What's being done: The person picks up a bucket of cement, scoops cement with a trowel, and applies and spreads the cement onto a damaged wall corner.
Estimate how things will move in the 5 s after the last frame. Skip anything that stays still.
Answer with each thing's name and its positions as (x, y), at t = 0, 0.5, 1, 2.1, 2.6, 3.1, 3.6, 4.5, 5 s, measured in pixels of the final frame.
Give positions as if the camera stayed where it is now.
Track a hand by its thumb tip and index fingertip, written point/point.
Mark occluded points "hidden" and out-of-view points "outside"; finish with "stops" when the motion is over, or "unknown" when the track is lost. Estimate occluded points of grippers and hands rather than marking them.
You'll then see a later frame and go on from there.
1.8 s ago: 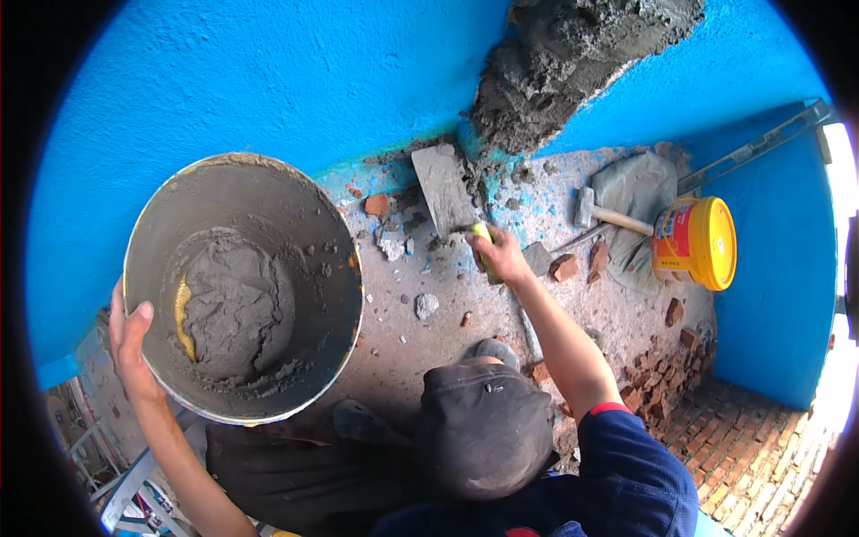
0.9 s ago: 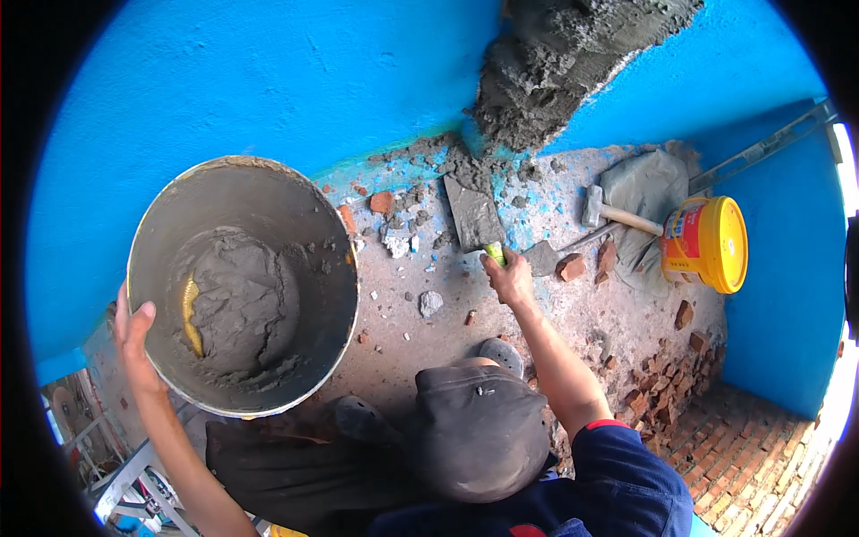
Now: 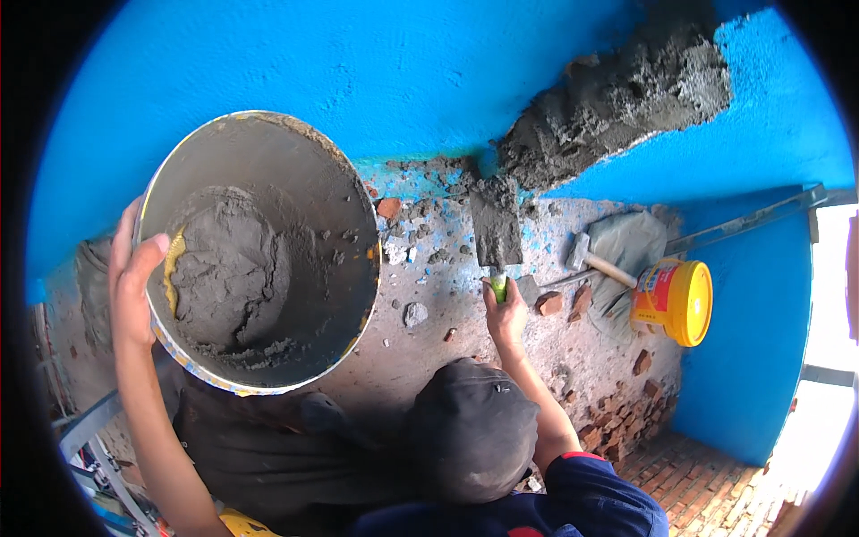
trowel with green handle: (497, 239) (527, 225) (648, 167) (522, 182) (543, 163) (580, 148) (596, 194) (631, 229) (693, 152)
left hand: (155, 238)/(160, 195) (168, 230)/(171, 183) (168, 228)/(169, 185) (176, 227)/(173, 188) (177, 228)/(171, 186) (176, 229)/(171, 188) (175, 229)/(173, 185) (178, 229)/(173, 188) (167, 228)/(169, 187)
right hand: (488, 288)/(503, 284) (558, 318)/(573, 297) (694, 242)/(664, 253) (536, 209)/(527, 219) (541, 187)/(539, 197) (585, 181)/(575, 190) (604, 359)/(593, 317) (645, 337)/(650, 334) (702, 229)/(718, 223)

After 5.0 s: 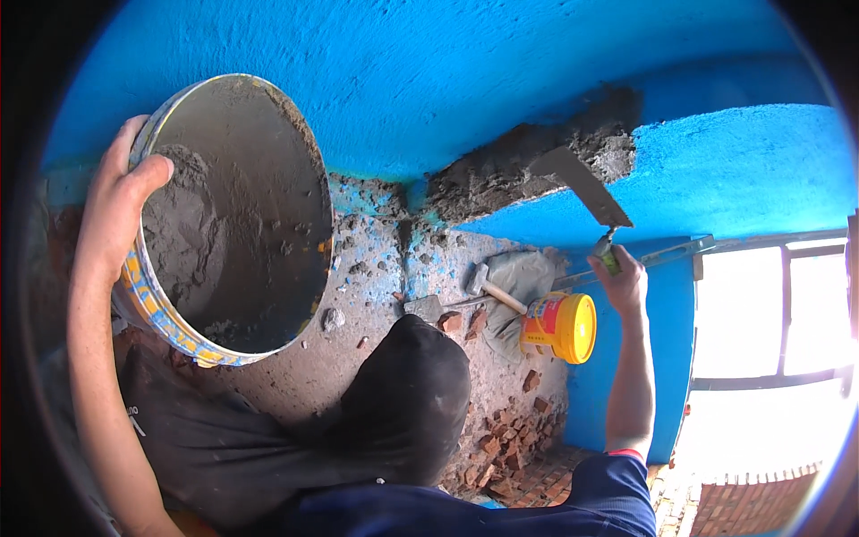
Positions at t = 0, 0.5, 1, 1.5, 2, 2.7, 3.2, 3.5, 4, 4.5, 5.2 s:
open bucket of cement: (224, 222) (225, 220) (231, 217) (237, 215) (235, 221) (246, 206) (287, 234) (273, 227) (258, 226) (251, 230) (246, 233)
trowel with green handle: (595, 204) (647, 205) (567, 211) (587, 258) (500, 228) (537, 253) (244, 159) (191, 242) (219, 158) (206, 240) (218, 249)
left hand: (158, 160)/(166, 120) (158, 162)/(168, 120) (162, 165)/(164, 120) (167, 161)/(174, 114) (156, 167)/(168, 119) (181, 151)/(179, 102) (239, 199)/(233, 126) (219, 194)/(219, 114) (229, 181)/(227, 117) (210, 186)/(210, 125) (201, 177)/(205, 117)
right hand: (594, 260)/(607, 257) (627, 262)/(633, 266) (528, 267)/(530, 274) (527, 289)/(533, 280) (504, 269)/(508, 260) (520, 292)/(517, 284) (251, 230)/(248, 211) (208, 293)/(207, 276) (239, 222)/(238, 209) (243, 281)/(241, 272) (245, 304)/(243, 304)

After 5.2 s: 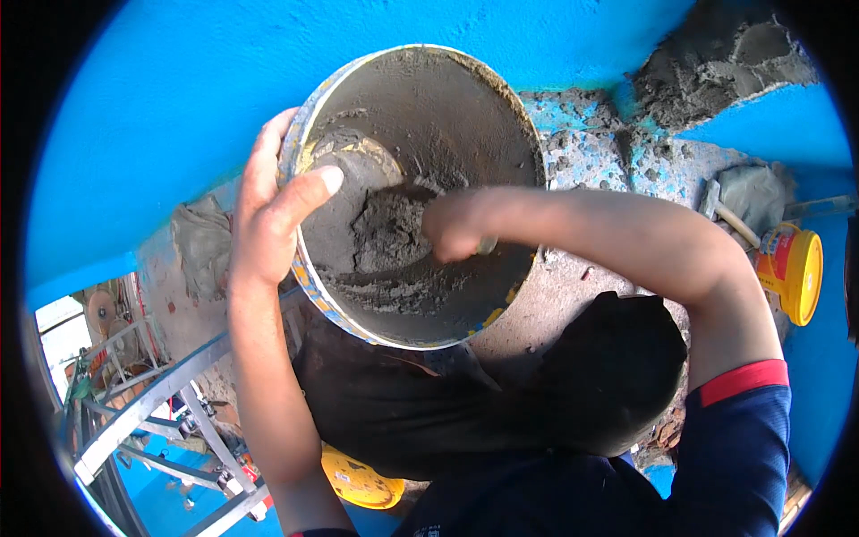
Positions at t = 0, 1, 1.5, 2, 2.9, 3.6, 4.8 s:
open bucket of cement: (413, 197) (406, 211) (420, 206) (419, 205) (417, 211) (415, 213) (426, 214)
trowel with green handle: (413, 201) (379, 200) (375, 209) (392, 198) hidden (406, 266) (437, 273)
left hand: (332, 166)/(321, 107) (305, 167)/(306, 113) (341, 175)/(327, 113) (339, 172)/(328, 106) (318, 146)/(327, 108) (337, 163)/(337, 111) (379, 164)/(361, 111)
right hand: (451, 250)/(451, 249) (422, 225)/(413, 216) (437, 254)/(436, 244) (444, 238)/(449, 230) (379, 263)/(375, 247) (474, 285)/(427, 247) (447, 262)/(481, 296)

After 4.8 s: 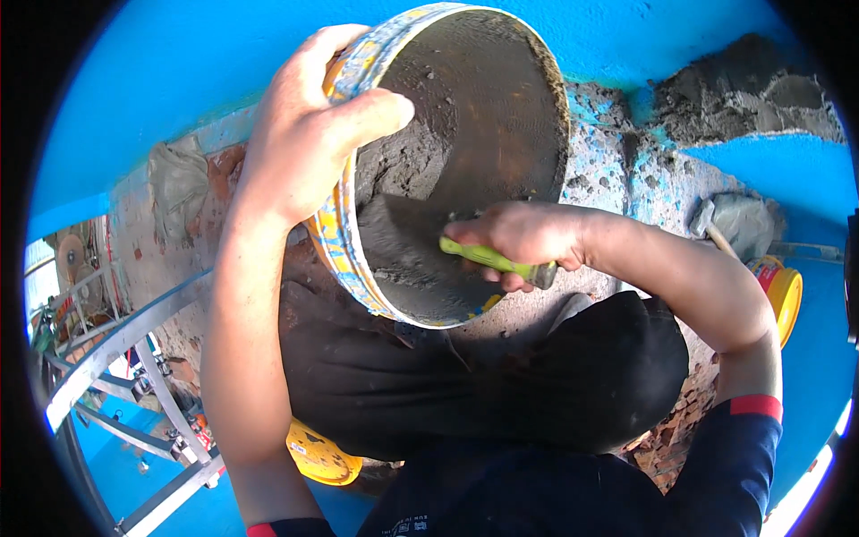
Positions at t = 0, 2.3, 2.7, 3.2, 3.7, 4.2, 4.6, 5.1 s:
open bucket of cement: (438, 168) (439, 135) (436, 135) (438, 134) (439, 134) (431, 135) (430, 133) (423, 134)
trowel with green handle: (429, 239) (658, 206) (645, 191) (606, 197) (622, 177) (616, 175) (613, 168) (604, 143)
left hand: (397, 101)/(385, 45) (308, 87)/(304, 40) (308, 88)/(310, 40) unknown
right hand: (443, 228)/(473, 270) (648, 238)/(646, 240) (642, 221)/(639, 228) (606, 231)/(604, 238) (619, 210)/(615, 218) (620, 209)/(618, 218) (612, 200)/(612, 212) (598, 176)/(597, 186)

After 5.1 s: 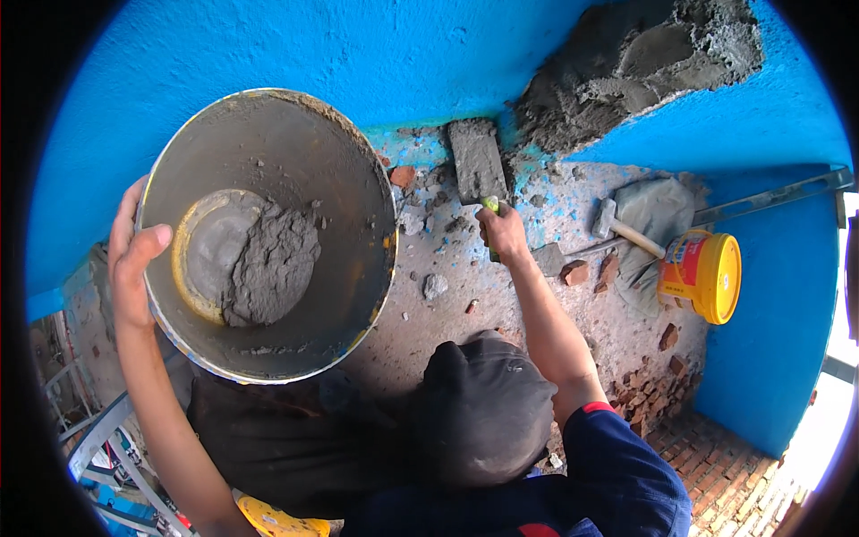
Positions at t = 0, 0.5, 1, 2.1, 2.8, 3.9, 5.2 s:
open bucket of cement: (267, 236) (256, 239) (253, 242) (282, 237) (314, 248) (317, 251) (321, 256)
trowel with green handle: (481, 177) (468, 247) (460, 224) (414, 212) (333, 250) (291, 270) (263, 302)
left hand: (156, 231)/(165, 174) (139, 238)/(152, 183) (138, 240)/(152, 184) (242, 206)/(220, 155) (261, 258)/(233, 180) (251, 278)/(221, 178) (262, 274)/(235, 172)
right hand: (479, 212)/(481, 222) (471, 283)/(475, 289) (457, 262)/(461, 270) (468, 282)/(478, 256) (369, 294)/(378, 278) (315, 298)/(317, 298) (319, 317)/(290, 286)

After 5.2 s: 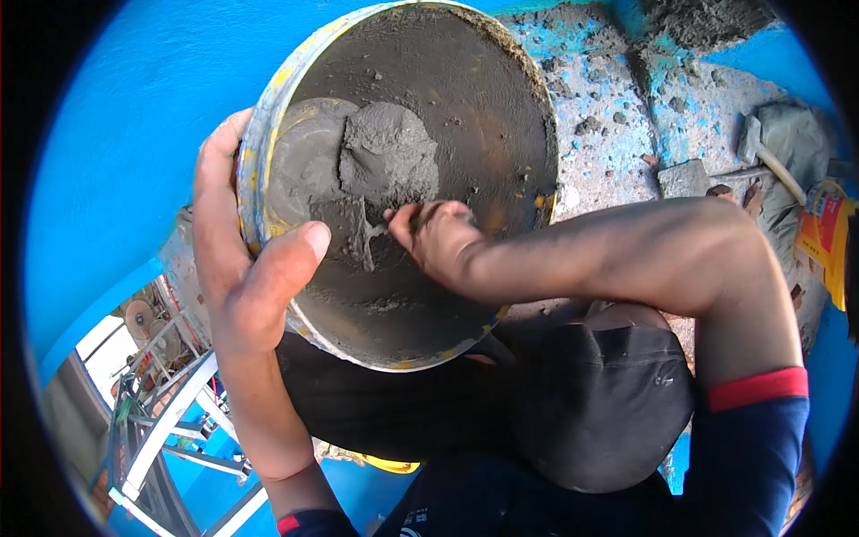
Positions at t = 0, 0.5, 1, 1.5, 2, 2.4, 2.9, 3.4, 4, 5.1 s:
open bucket of cement: (399, 185) (380, 202) (391, 201) (367, 205) (362, 208) (359, 207) (377, 197) (376, 191) (397, 191) (327, 221)
trowel with green handle: (360, 230) (343, 185) (399, 210) (339, 206) (380, 237) (347, 97) (378, 131) (403, 140) (383, 184) (462, 198)
left hand: (306, 232)/(263, 108) (278, 241)/(252, 119) (297, 220)/(274, 109) (262, 228)/(247, 111) (277, 221)/(253, 113) (269, 218)/(251, 112) (288, 223)/(254, 113) (322, 194)/(274, 94) (323, 202)/(286, 95) (294, 205)/(245, 124)
right hand: (427, 239)/(391, 207) (414, 213)/(393, 196) (454, 218)/(408, 190) (421, 216)/(385, 190) (430, 229)/(399, 204) (411, 139)/(425, 138) (425, 169)/(422, 158) (446, 181)/(440, 173) (446, 211)/(438, 197) (540, 251)/(529, 225)

